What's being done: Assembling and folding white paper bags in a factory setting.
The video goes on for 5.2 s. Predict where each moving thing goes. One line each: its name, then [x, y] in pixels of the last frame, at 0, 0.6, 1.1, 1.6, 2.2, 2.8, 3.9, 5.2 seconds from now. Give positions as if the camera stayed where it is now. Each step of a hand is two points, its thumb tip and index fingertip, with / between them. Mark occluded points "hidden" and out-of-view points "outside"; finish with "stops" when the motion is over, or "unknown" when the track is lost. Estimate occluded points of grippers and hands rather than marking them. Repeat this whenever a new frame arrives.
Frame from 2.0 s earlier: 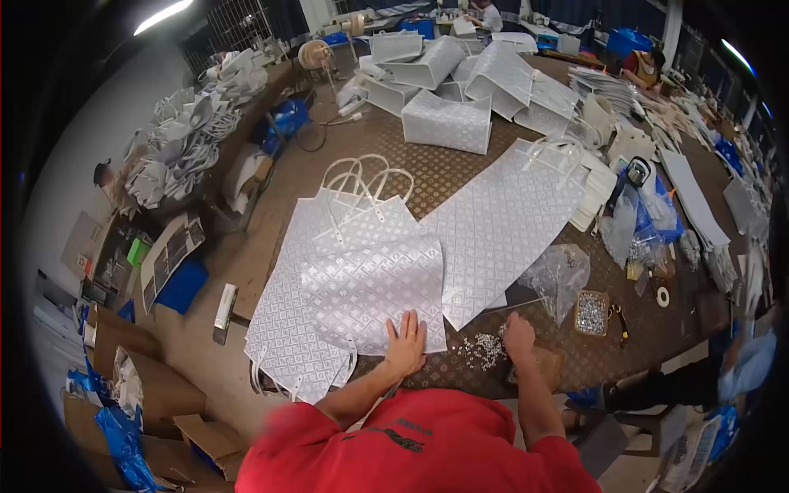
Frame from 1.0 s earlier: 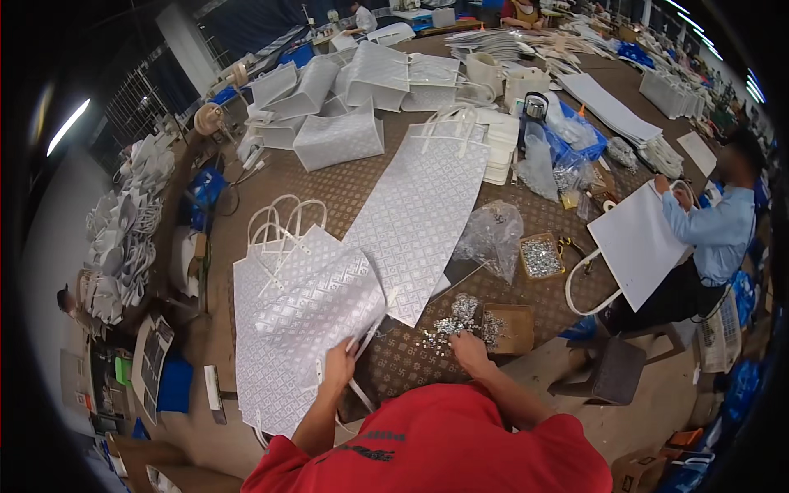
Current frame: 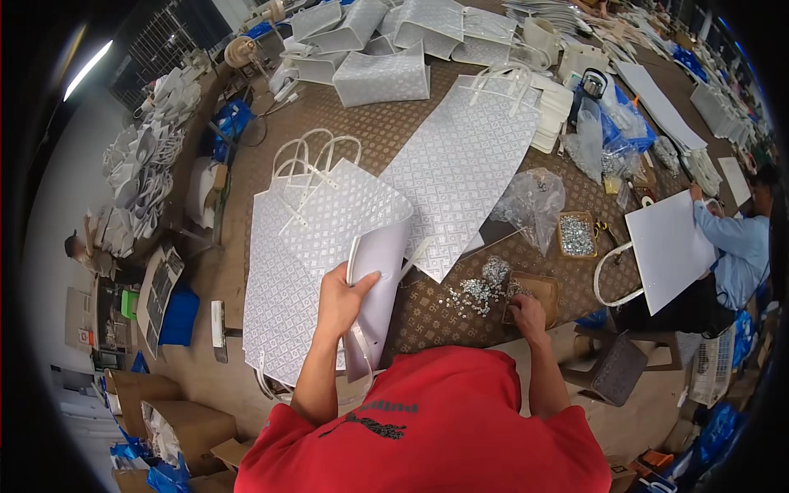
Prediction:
white patterned bag panel with handles: [357, 240] [371, 248] [369, 251] [367, 248] [377, 255] [386, 252] [380, 229] [377, 245]
left hand: [373, 277]/[370, 271] [389, 280]/[390, 269] [387, 288]/[392, 274] [396, 282]/[400, 267] [410, 297]/[412, 279] [382, 293]/[381, 286] [395, 266]/[395, 254] [401, 272]/[405, 265]
right hand: [514, 306]/[516, 301] [533, 293]/[534, 293] [530, 286]/[531, 289] [422, 279]/[419, 272] [412, 285]/[417, 272] [525, 293]/[530, 290] [517, 296]/[522, 294] [426, 273]/[425, 269]

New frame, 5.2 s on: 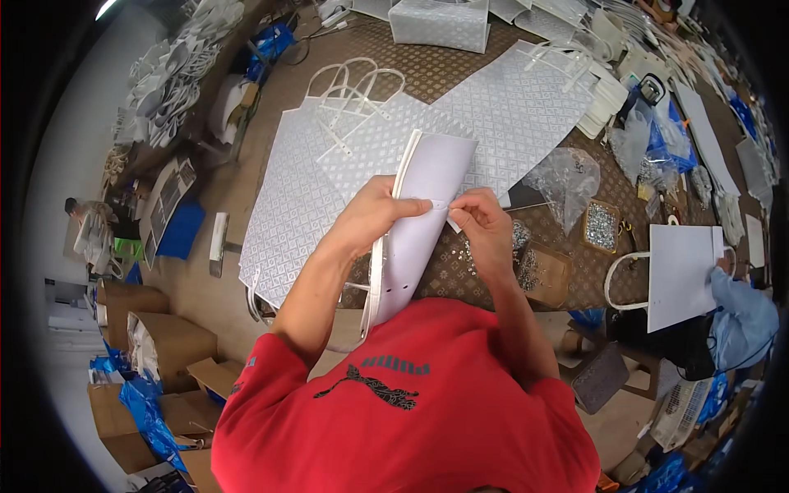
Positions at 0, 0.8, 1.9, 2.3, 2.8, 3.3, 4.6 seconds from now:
white patterned bag panel with handles: [409, 173] [405, 174] [390, 176] [392, 169] [401, 172] [392, 164] [397, 165]
left hand: [430, 205]/[434, 200] [427, 223]/[432, 208] [399, 206]/[398, 192] [391, 211]/[383, 196] [373, 225]/[370, 197] [433, 221]/[427, 193] [424, 226]/[421, 201]
right hand: [452, 215]/[453, 210] [448, 223]/[447, 208] [449, 255]/[440, 240] [488, 266]/[493, 262] [497, 251]/[496, 252] [460, 209]/[463, 203] [438, 216]/[441, 213]

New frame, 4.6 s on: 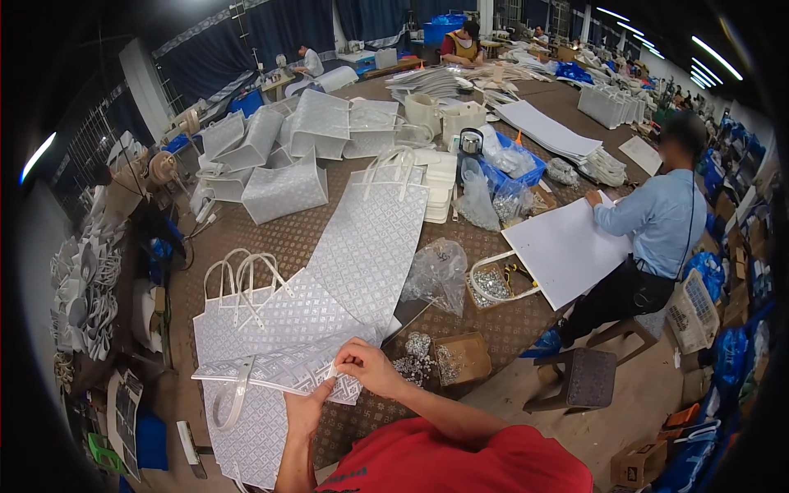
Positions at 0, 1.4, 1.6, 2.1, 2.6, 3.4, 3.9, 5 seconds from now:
white patterned bag panel with handles: [290, 345] [295, 338] [297, 343] [295, 336] [305, 342] [307, 342] [303, 336] [297, 346]
left hand: [332, 382]/[322, 364] [310, 377]/[293, 357] [318, 390]/[302, 362] [343, 375]/[330, 349] [338, 384]/[326, 359] [348, 386]/[337, 362] [341, 377]/[332, 352] [295, 383]/[281, 362]
right hand: [340, 369]/[341, 366] [413, 374]/[413, 372] [406, 361]/[407, 361] [353, 363]/[351, 360] [343, 378]/[344, 373] [350, 373]/[351, 368] [354, 372]/[353, 365] [386, 335]/[377, 340]

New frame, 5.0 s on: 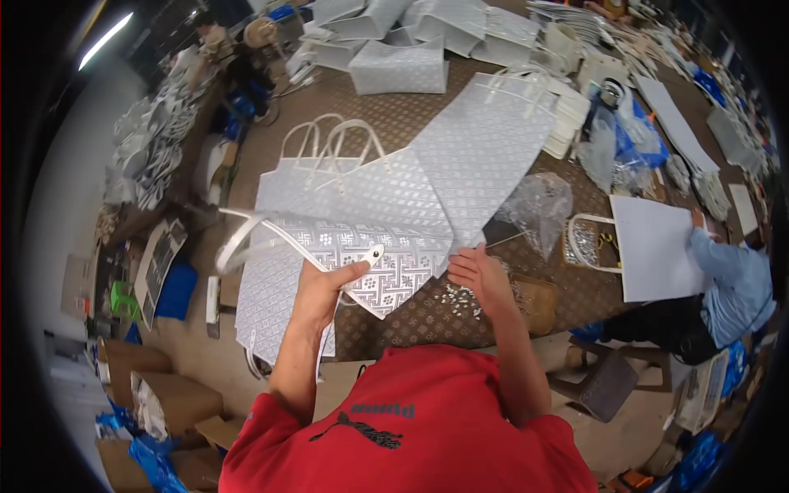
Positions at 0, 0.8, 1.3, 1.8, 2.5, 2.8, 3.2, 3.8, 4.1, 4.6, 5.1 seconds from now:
white patterned bag panel with handles: [376, 228] [299, 264] [294, 254] stops
left hand: [361, 269]/[352, 241] [271, 347]/[272, 341] [251, 334]/[230, 319] [234, 428]/[211, 414] [182, 377]/[149, 365] [143, 343]/[117, 334] [109, 320]/[90, 319] [107, 308]/[88, 301] [65, 317]/[47, 304] [115, 303]/[96, 284] [179, 183]/[163, 158]
right hand: [471, 248]/[458, 250] [652, 478]/[677, 455] unknown

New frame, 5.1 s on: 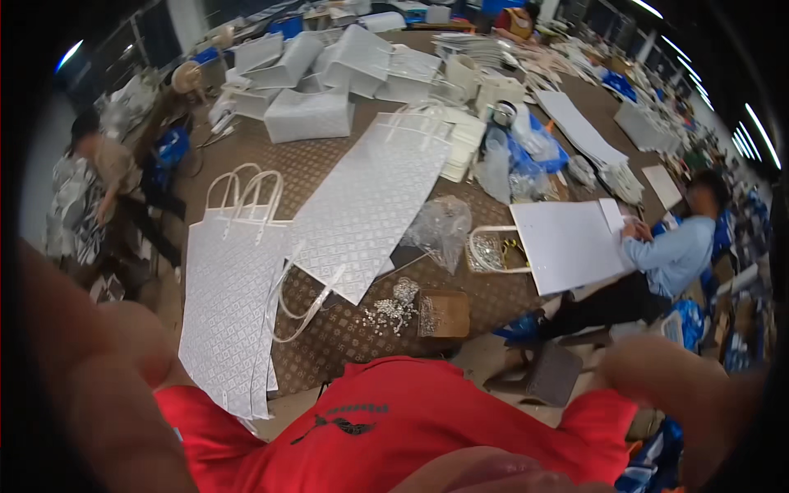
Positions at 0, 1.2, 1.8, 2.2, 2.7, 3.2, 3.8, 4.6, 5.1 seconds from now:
white patterned bag panel with handles: [367, 203] [367, 203] [367, 203] [371, 187] [353, 212] [360, 210] [378, 208] [362, 222] [346, 205]
left hand: [140, 220]/[128, 199] [310, 235]/[308, 214] [332, 296]/[343, 275] [315, 239]/[313, 232] [310, 266]/[312, 258] [337, 274]/[343, 264] [344, 285]/[343, 272] [302, 301]/[298, 293] [277, 269]/[278, 268]
right hand: [680, 269]/[674, 221] [479, 298]/[487, 287] [453, 301]/[456, 298] [469, 292]/[467, 289] [413, 262]/[411, 258] [349, 271]/[351, 263] [352, 271]/[360, 261] [406, 287]/[410, 289] [407, 285]/[405, 283]

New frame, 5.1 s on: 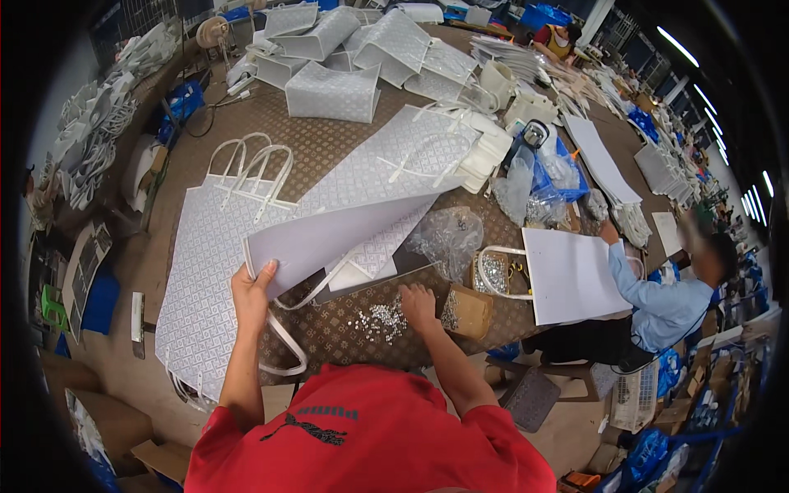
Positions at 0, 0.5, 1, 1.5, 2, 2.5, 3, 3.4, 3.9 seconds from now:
white patterned bag panel with handles: [360, 207] [359, 205] [363, 200] [372, 216] [356, 225] [370, 215] [375, 212] [388, 209] [385, 216]
left hand: [274, 265]/[275, 264] [286, 264]/[286, 258] [298, 261]/[299, 251] [317, 258]/[318, 249] [302, 258]/[301, 250] [301, 256]/[300, 248] [324, 257]/[325, 249] [353, 259]/[354, 248] [360, 263]/[363, 251]
right hand: [406, 295]/[404, 292] [407, 326]/[410, 321] [398, 327]/[403, 325] [408, 324]/[411, 317] [409, 300]/[411, 304] [450, 310]/[451, 306] [459, 308]/[459, 305] [417, 272]/[414, 262] [384, 272]/[382, 265]

